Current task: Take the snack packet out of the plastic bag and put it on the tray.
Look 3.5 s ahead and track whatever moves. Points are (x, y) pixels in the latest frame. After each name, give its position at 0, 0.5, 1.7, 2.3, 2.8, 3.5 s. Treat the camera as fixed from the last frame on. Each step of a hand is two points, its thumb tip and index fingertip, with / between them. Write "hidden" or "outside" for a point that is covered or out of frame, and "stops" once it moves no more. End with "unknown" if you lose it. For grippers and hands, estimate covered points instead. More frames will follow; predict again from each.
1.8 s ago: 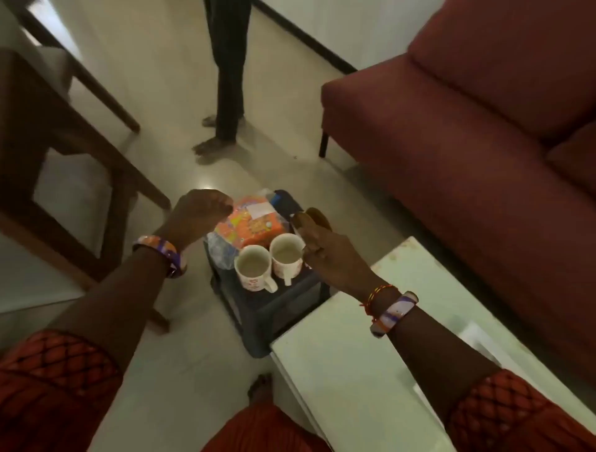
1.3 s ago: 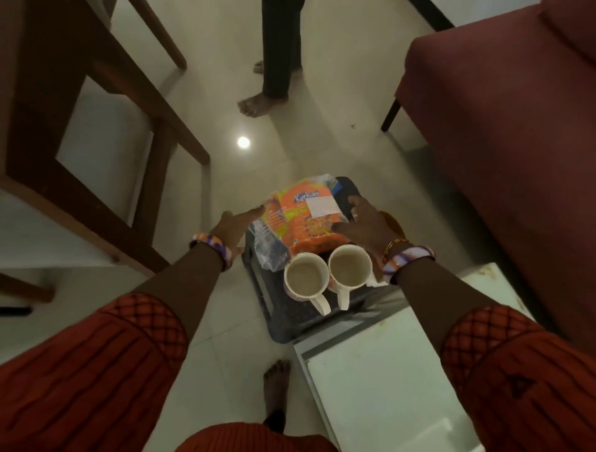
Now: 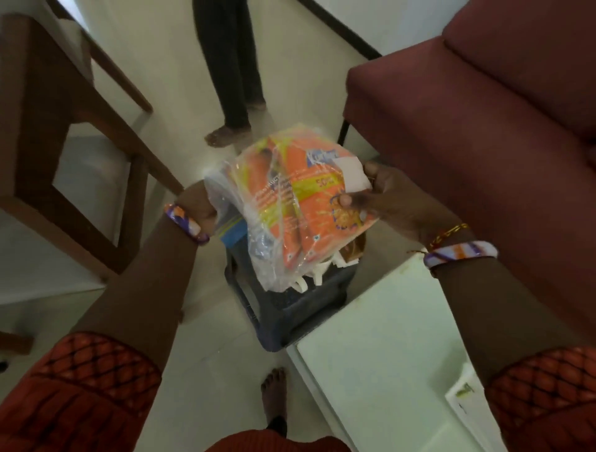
clear zip bag with blue seal: (284, 205) outside outside outside outside outside
right hand: (338, 201)/(328, 171) outside/(534, 411) outside outside outside outside

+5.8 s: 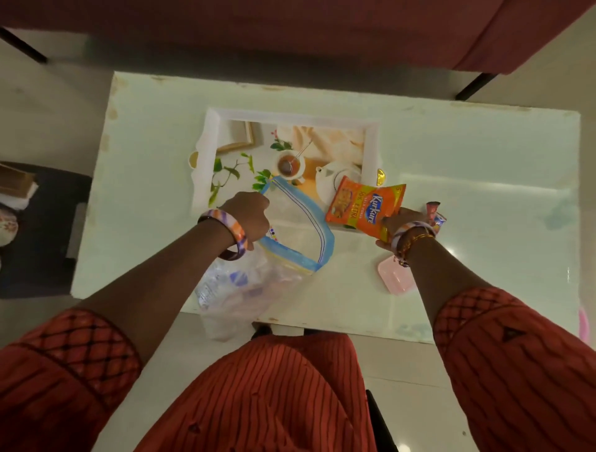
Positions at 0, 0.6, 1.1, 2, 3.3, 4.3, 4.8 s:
clear zip bag with blue seal: (264, 264) (271, 259) (246, 282) (198, 302) (199, 306) (260, 238) (297, 230)
orange Kurkure snack packet: hidden hidden hidden (220, 273) (230, 223) (387, 166) (365, 150)
left hand: (253, 220)/(258, 212) (266, 219)/(267, 206) (227, 234)/(251, 211) (156, 247)/(190, 229) (186, 238)/(194, 242) (244, 204)/(248, 187) (284, 193)/(282, 185)
right hand: (378, 214)/(378, 215) (391, 213)/(406, 202) (276, 248)/(257, 246) (217, 251)/(213, 244) (248, 221)/(263, 214) (379, 190)/(376, 182) (386, 151)/(406, 136)

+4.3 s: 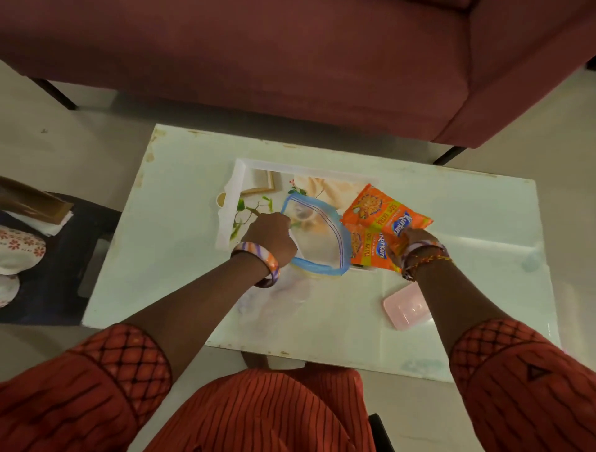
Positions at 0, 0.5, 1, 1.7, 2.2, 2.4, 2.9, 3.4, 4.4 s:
clear zip bag with blue seal: (293, 266) (321, 261) (317, 269) (311, 271) (314, 270) (315, 268) (313, 272) (307, 273) (256, 295)
orange Kurkure snack packet: (371, 250) (371, 250) (377, 247) (373, 251) (373, 251) (373, 251) (379, 247) (376, 245) (366, 262)
orange Kurkure snack packet: (386, 214) (371, 200) (369, 207) (364, 198) (371, 197) stops
left hand: (284, 235)/(284, 223) (312, 230)/(307, 223) (306, 239)/(303, 224) (299, 242)/(297, 222) (299, 242)/(297, 221) (301, 239)/(298, 218) (300, 241)/(297, 221) (294, 243)/(295, 220) (222, 271)/(240, 238)
right hand: (380, 234)/(377, 227) (390, 200)/(405, 190) (366, 251)/(354, 234) (373, 219)/(371, 203) (367, 229)/(356, 201) (363, 225)/(357, 198) (346, 240)/(353, 221) (359, 231)/(359, 213) (264, 241)/(268, 234)

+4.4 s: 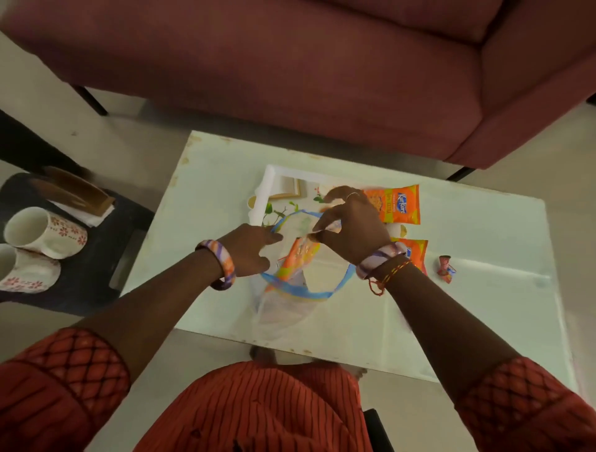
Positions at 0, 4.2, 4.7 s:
clear zip bag with blue seal: (296, 284) (282, 307) (279, 301)
orange Kurkure snack packet: (294, 261) (345, 271) (345, 271)
orange Kurkure snack packet: hidden (279, 287) (282, 241)
left hand: (267, 260)/(281, 232) (253, 262)/(269, 253) (265, 273)/(269, 257)
right hand: (311, 233)/(313, 227) (298, 286)/(293, 275) (279, 212)/(284, 209)

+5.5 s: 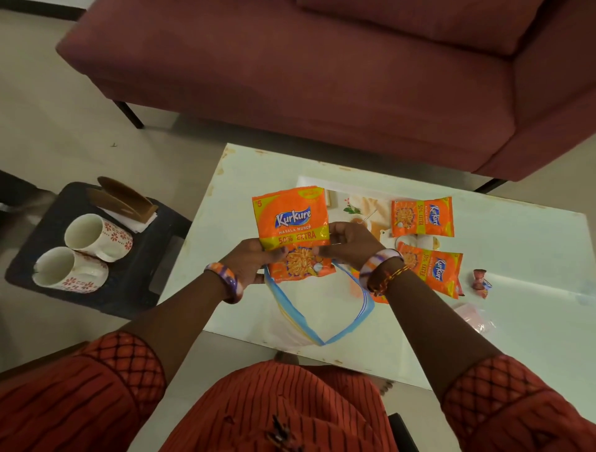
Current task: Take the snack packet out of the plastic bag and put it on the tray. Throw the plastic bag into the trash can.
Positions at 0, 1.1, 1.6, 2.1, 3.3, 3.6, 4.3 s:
clear zip bag with blue seal: (307, 312) (313, 307) (341, 279) (342, 267) (342, 271) (329, 281) (326, 284)
orange Kurkure snack packet: (294, 233) (357, 214) (372, 206) (382, 200) stops
left hand: (289, 247)/(290, 243) (299, 272)/(306, 258) (343, 240)/(348, 235) (337, 226)/(350, 224) (337, 233)/(350, 231) (332, 239)/(343, 237) (363, 191)/(328, 207)
right hand: (313, 249)/(312, 236) (359, 246)/(358, 237) unknown

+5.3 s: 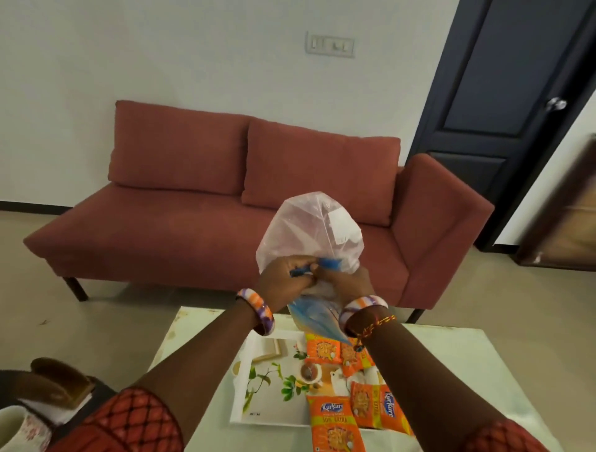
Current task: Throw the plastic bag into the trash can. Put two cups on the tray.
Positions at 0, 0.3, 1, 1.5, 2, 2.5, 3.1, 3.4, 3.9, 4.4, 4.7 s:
clear zip bag with blue seal: (312, 247) (332, 232) (339, 279) (432, 378) outside outside outside outside hidden hidden hidden
left hand: (312, 278)/(319, 260) (315, 239)/(317, 241) (332, 287)/(326, 262) (433, 360)/(433, 322) outside outside outside outside (389, 410)/(384, 398) (107, 444)/(107, 435) outside

